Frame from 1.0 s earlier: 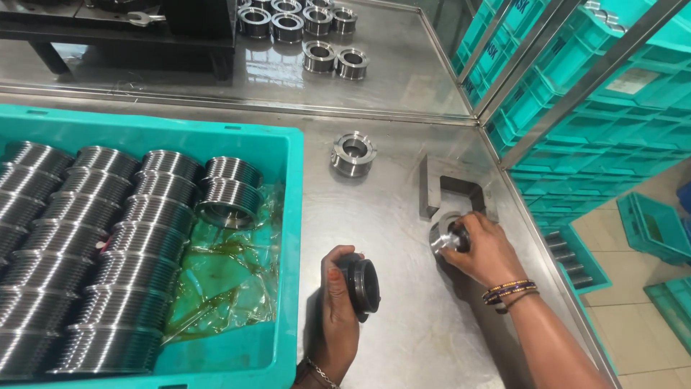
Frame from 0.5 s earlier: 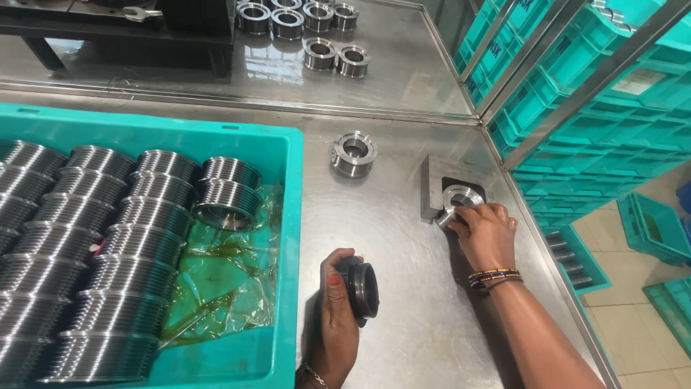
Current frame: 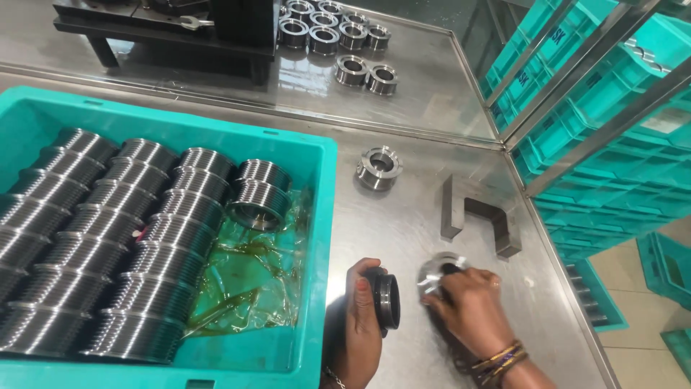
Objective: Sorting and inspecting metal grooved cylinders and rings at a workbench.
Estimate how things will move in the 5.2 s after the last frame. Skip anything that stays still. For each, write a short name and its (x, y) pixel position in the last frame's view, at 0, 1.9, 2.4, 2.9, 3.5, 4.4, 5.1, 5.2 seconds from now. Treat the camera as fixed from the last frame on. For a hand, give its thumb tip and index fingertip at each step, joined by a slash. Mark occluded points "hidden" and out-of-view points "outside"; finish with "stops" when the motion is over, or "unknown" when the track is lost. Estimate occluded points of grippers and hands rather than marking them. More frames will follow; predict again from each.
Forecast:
black round plug gauge: (383, 299) hidden hidden (418, 346) (400, 322) (385, 292) (382, 293) (388, 295)
grooved steel pulley: (442, 277) hidden hidden (379, 112) stops
grooved steel pulley: (379, 169) (343, 129) (345, 107) (348, 101) stops
grooved steel pulley: (257, 205) (257, 205) (257, 205) (261, 260) (452, 297) (408, 298) (452, 287) (461, 279)
right hand: (426, 297)/(444, 291) (344, 144)/(362, 130) (360, 103)/(359, 80) (284, 244)/(260, 218) (468, 272)/(469, 241) (406, 302)/(405, 258) (436, 311)/(442, 246) (448, 300)/(453, 241)

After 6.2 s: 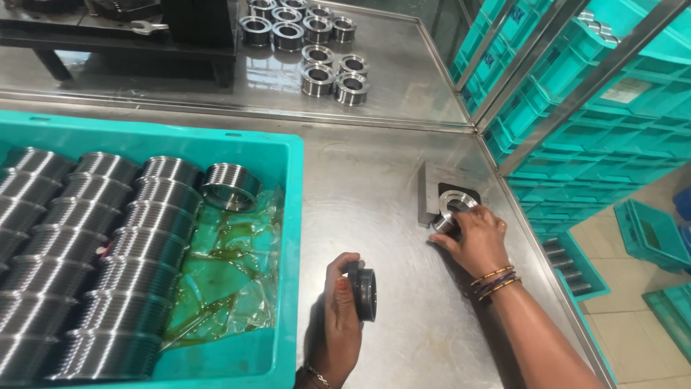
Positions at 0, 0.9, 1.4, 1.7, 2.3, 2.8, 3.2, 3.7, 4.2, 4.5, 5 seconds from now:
black round plug gauge: (363, 294) (377, 302) (369, 299) (364, 290) (348, 277) (358, 276) (358, 275) (366, 277) (369, 284) (370, 288) (364, 319)
grooved steel pulley: (456, 211) (357, 173) stops
grooved steel pulley: (229, 187) (229, 187) (232, 184) (362, 201) (369, 275) (381, 280) (416, 266) (450, 222) (458, 204) (451, 240) (432, 234)
left hand: (340, 273)/(358, 260) (357, 278)/(368, 267) (348, 274)/(362, 267) (338, 268)/(353, 257) (336, 270)/(349, 252) (352, 278)/(352, 248) (337, 260)/(354, 244) (342, 256)/(360, 246) (346, 262)/(364, 251) (348, 267)/(362, 255) unknown
right hand: (436, 236)/(455, 217) (269, 175)/(277, 153) (244, 171)/(234, 148) (397, 172)/(386, 149) (379, 303)/(388, 275) (373, 299)/(376, 246) (402, 292)/(411, 235) (447, 243)/(460, 226) (444, 225)/(459, 206) (443, 261)/(450, 248) (351, 200)/(351, 177)

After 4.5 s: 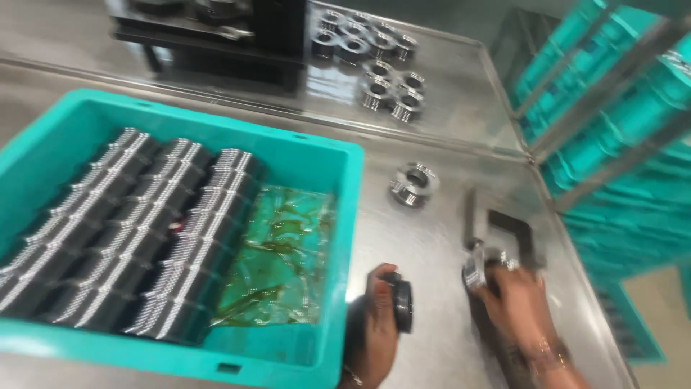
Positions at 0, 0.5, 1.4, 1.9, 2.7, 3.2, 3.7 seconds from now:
black round plug gauge: (399, 305) (392, 333) outside hidden hidden (352, 385) hidden
grooved steel pulley: (488, 270) (468, 261) (418, 237) stops
grooved steel pulley: hidden hidden outside (173, 198) (259, 192) (431, 271) (421, 318)
grooved steel pulley: hidden hidden outside (106, 197) (212, 176) (394, 254) (395, 294)
right hand: (476, 291)/(485, 278) (388, 215)/(391, 193) (98, 288)/outside (135, 183)/(98, 110) (224, 173)/(209, 129) (422, 226)/(400, 197) (415, 301)/(408, 258)

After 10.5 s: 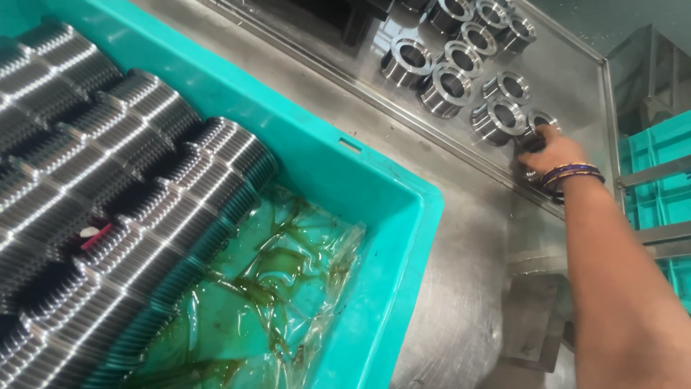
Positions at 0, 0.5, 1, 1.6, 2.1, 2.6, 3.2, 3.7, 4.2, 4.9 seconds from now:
grooved steel pulley: hidden hidden hidden (542, 384) (542, 384) (520, 381) outside outside outside outside
grooved steel pulley: (537, 132) (540, 142) (456, 256) outside stops
right hand: (521, 159)/(540, 128) (532, 138)/(552, 140) (461, 270)/(481, 248) outside outside outside/(501, 359) outside outside outside outside

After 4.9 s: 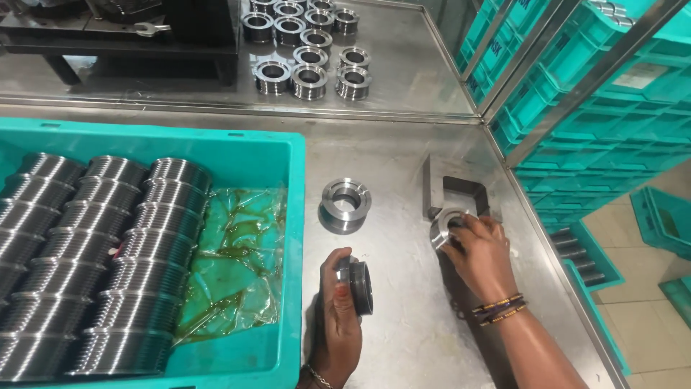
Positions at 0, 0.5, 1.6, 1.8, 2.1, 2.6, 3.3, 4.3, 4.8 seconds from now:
black round plug gauge: (358, 287) (360, 289) (369, 293) (370, 301) (381, 312) (378, 304) (372, 289) (370, 319) hidden
grooved steel pulley: (451, 231) (458, 201) (460, 249) (427, 251) (407, 130) (399, 88) (375, 95) stops
grooved steel pulley: (344, 205) (344, 205) (344, 205) (344, 205) (344, 205) (344, 205) (399, 279) (410, 155) (409, 84)
left hand: (339, 280)/(348, 252) (340, 283)/(348, 253) (353, 281)/(358, 254) (352, 291)/(361, 264) (359, 312)/(368, 282) (388, 322)/(379, 298) (357, 286)/(355, 254) (363, 325)/(357, 283) unknown
right hand: (446, 249)/(452, 231) (450, 220)/(455, 205) (451, 273)/(459, 265) (437, 275)/(441, 255) (409, 149)/(415, 131) (389, 105)/(394, 91) (415, 298)/(408, 242) (409, 162)/(411, 126) (406, 84)/(427, 62)

